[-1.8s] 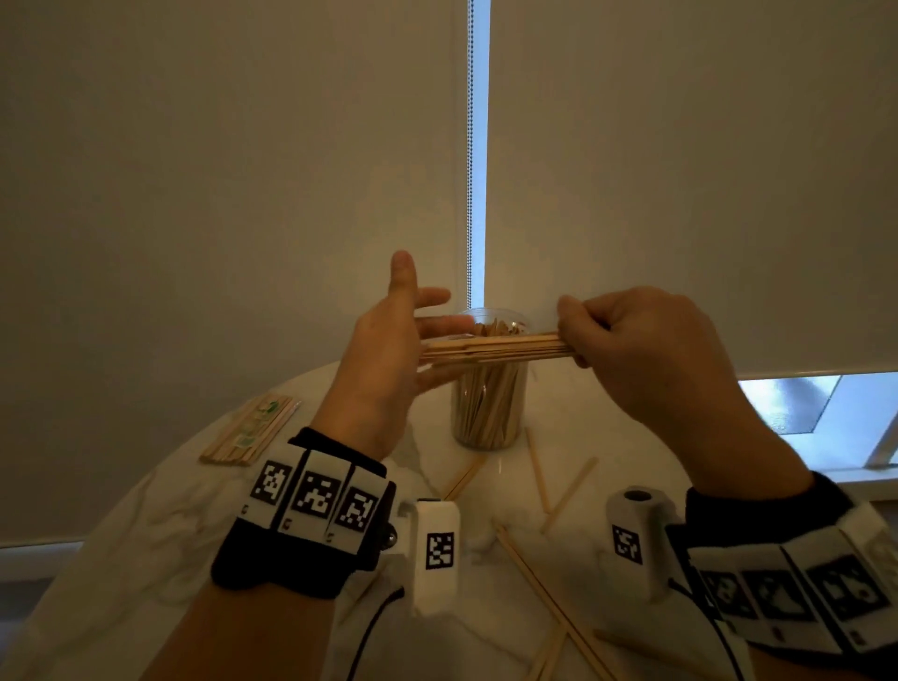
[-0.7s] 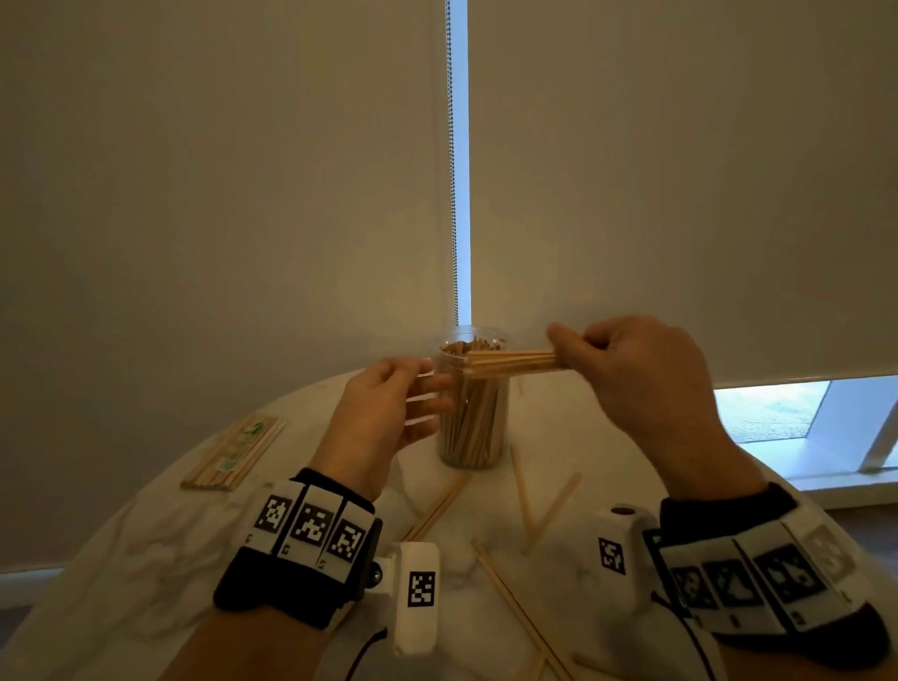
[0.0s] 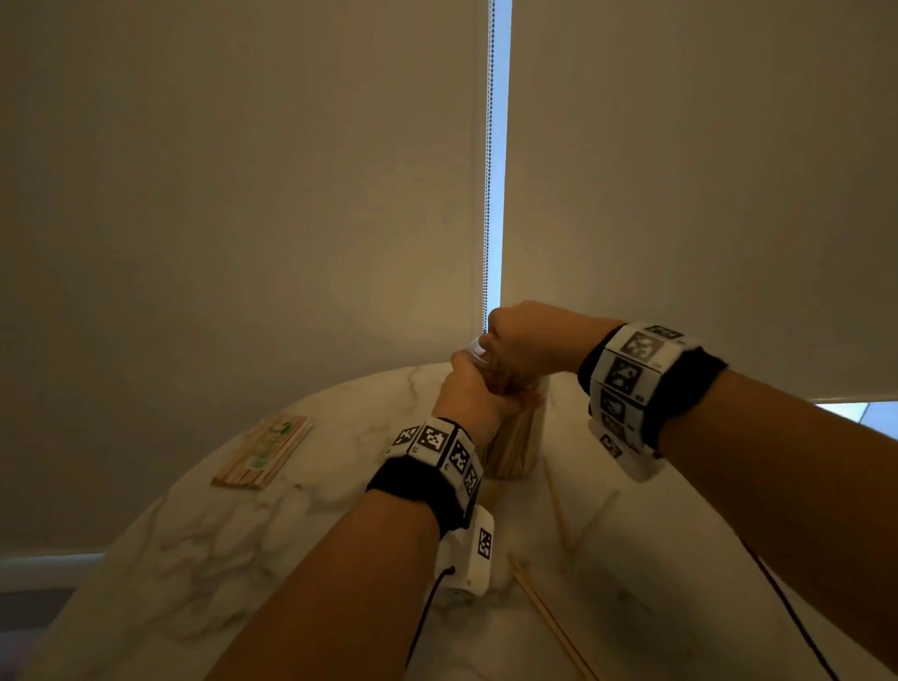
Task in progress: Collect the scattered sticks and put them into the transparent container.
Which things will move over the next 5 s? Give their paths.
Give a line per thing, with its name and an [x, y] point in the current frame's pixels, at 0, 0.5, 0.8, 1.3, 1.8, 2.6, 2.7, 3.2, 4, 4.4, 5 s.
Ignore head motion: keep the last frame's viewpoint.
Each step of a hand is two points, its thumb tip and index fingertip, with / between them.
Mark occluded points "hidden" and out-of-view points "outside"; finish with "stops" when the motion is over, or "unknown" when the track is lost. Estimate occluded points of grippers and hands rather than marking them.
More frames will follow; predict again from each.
bundle of wooden sticks: [478, 540] [478, 540] [478, 540] [472, 582] [501, 551] outside outside outside outside outside outside
wooden stick: [556, 503] [556, 503] [556, 503] [614, 549] [606, 532] hidden hidden hidden hidden hidden hidden
wooden stick: [557, 625] [557, 625] [557, 625] [557, 625] [557, 625] [561, 603] [559, 597] [596, 654] [529, 573] hidden hidden
left hand: [539, 397]/[485, 360] [539, 412]/[474, 368] [480, 546]/[419, 533] [451, 569]/[434, 547] [473, 481]/[482, 513] outside outside [477, 638]/[464, 619] [544, 479]/[558, 535] [495, 601]/[474, 641] outside
right hand: [489, 329]/[500, 340] [553, 325]/[561, 345] [539, 492]/[611, 533] [624, 556]/[641, 561] [606, 531]/[603, 527] [568, 663]/[592, 625] [568, 638]/[585, 607] [598, 671]/outside [528, 561]/[518, 554] outside outside

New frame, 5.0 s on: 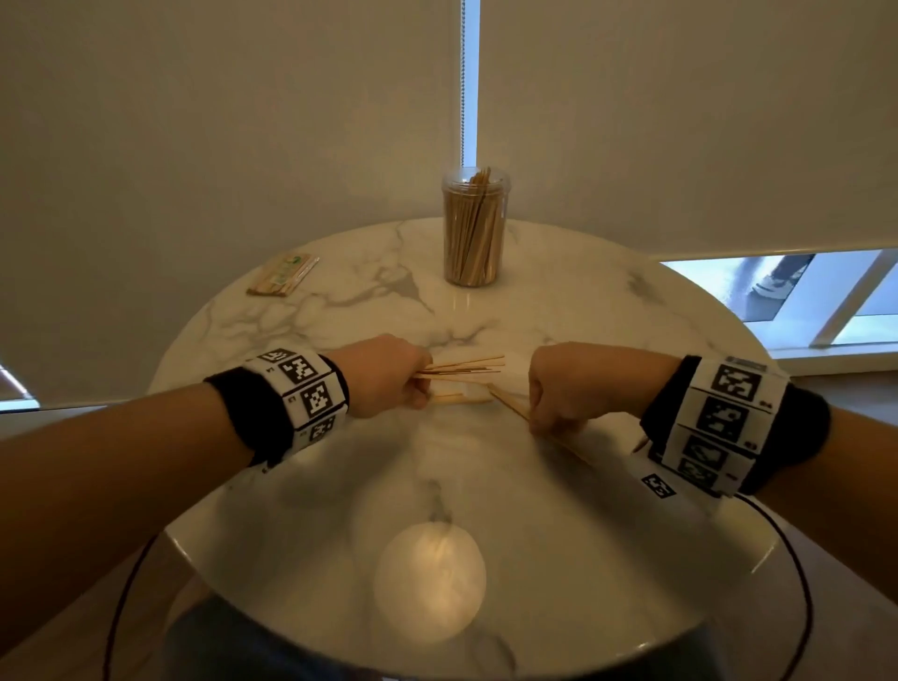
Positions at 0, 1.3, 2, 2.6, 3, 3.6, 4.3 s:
bundle of wooden sticks: [438, 371] [465, 229] [406, 138] [489, 207] [484, 200] [475, 189] [522, 133]
left hand: [425, 398]/[424, 391] [474, 195]/[503, 214] [422, 120]/[427, 168] [503, 227]/[491, 233] [511, 238]/[510, 193] [464, 140]/[474, 184] [468, 201]/[430, 197]
right hand: [536, 425]/[553, 424] [476, 228]/[476, 227] [443, 240]/[442, 253] [490, 156]/[482, 195] [481, 186]/[495, 215] [506, 135]/[507, 186] [544, 98]/[544, 127]

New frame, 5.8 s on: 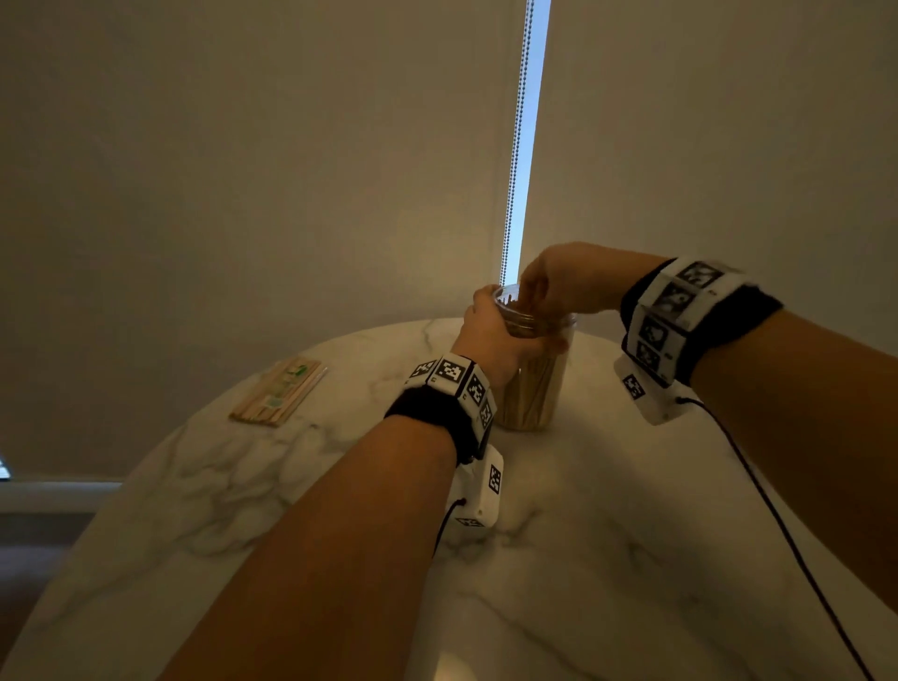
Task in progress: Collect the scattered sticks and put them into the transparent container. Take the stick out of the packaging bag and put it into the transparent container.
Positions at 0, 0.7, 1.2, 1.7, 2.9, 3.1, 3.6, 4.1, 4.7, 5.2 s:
clear plastic packaging bag: [281, 390] [281, 390] [336, 411] [401, 435] [449, 545] [449, 534] [397, 407] [497, 331] [418, 460] hidden
bundle of wooden sticks: [281, 390] [281, 390] [335, 411] [401, 436] [451, 567] [451, 554] [396, 412] [548, 482] [640, 501] [551, 642]
left hand: [564, 347]/[498, 286] [569, 349]/[500, 289] [341, 387]/[303, 375] [404, 438]/[393, 422] [462, 460]/[470, 449] [459, 458]/[467, 449] [414, 352]/[412, 332] [489, 259]/[494, 254] [408, 431]/[401, 421] [666, 565]/[601, 564]
right hand: [534, 305]/[522, 303] [520, 305]/[517, 311] [525, 332]/[542, 352] [493, 476]/[481, 427] [518, 651]/[527, 599] [524, 617]/[492, 573] [575, 448]/[543, 497] [555, 472]/[517, 497] [665, 446]/[676, 515] [569, 448]/[599, 521]

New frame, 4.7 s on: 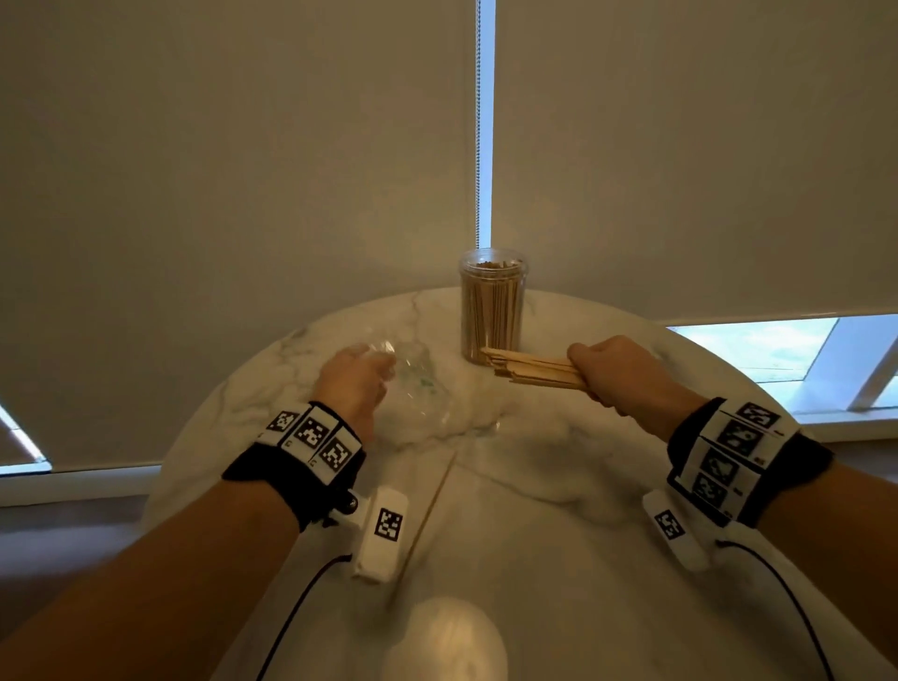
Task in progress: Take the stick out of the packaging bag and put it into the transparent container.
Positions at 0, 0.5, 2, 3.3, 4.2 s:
clear plastic packaging bag: [407, 374] hidden hidden hidden [457, 407]
bundle of wooden sticks: [547, 371] [477, 418] [440, 396] [486, 366] [535, 219]
wooden stick: [425, 522] [425, 522] [485, 344] hidden hidden
left hand: [398, 355]/[393, 351] [545, 384]/[518, 403] [468, 371]/[478, 391] [475, 339]/[488, 361] [527, 282]/[449, 244]
right hand: [576, 347]/[583, 390] [500, 341]/[522, 386] [468, 378]/[476, 377] [506, 305]/[515, 353] [544, 173]/[558, 197]

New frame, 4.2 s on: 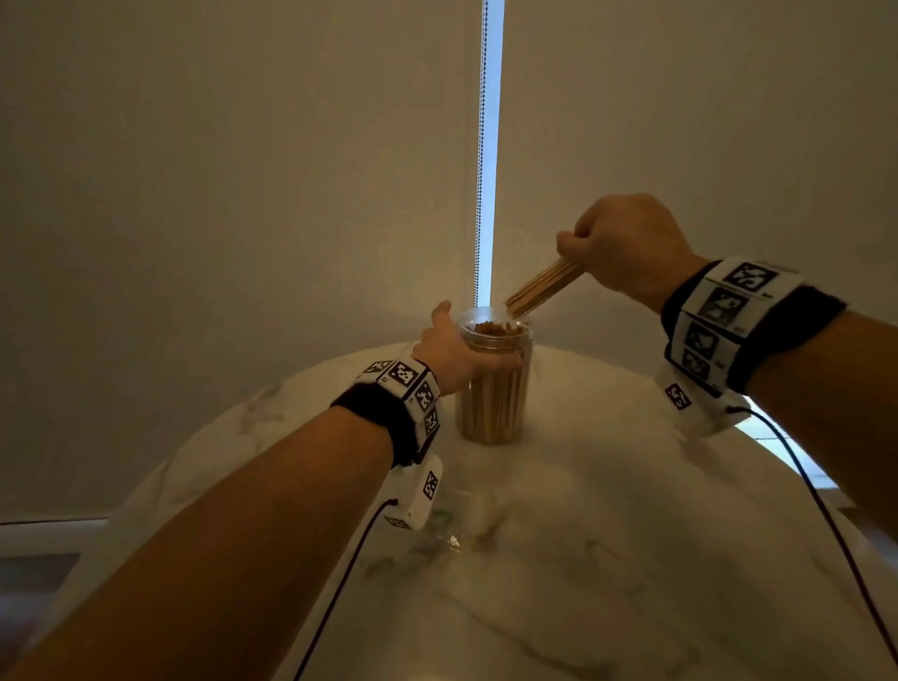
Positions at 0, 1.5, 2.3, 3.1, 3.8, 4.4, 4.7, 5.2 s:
bundle of wooden sticks: [550, 282] [498, 315] [498, 314] [480, 313] stops
left hand: [540, 359]/[447, 303] [528, 346]/[472, 309] stops
right hand: [562, 230]/[577, 258] [484, 300]/[478, 292] [471, 265]/[475, 245] [496, 314]/[496, 318] [499, 305]/[496, 310] [495, 294]/[492, 298] [505, 314]/[494, 323] [492, 318]/[496, 314]

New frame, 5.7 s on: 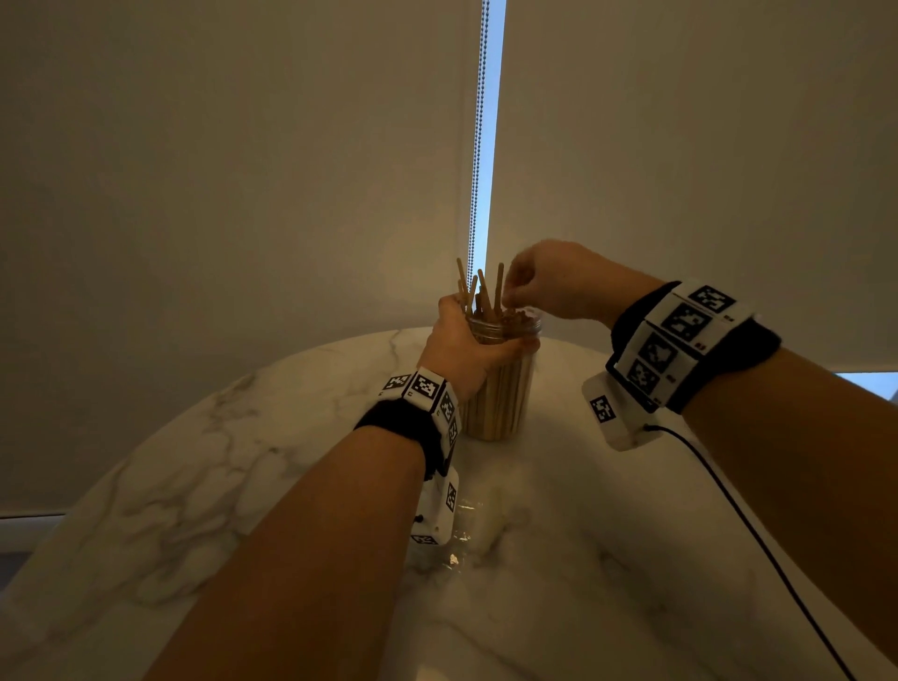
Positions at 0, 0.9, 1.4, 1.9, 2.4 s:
right hand: [503, 295]/[506, 288] [487, 298]/[485, 295] [467, 285]/[470, 275] [482, 311]/[475, 317] [500, 315]/[500, 311]

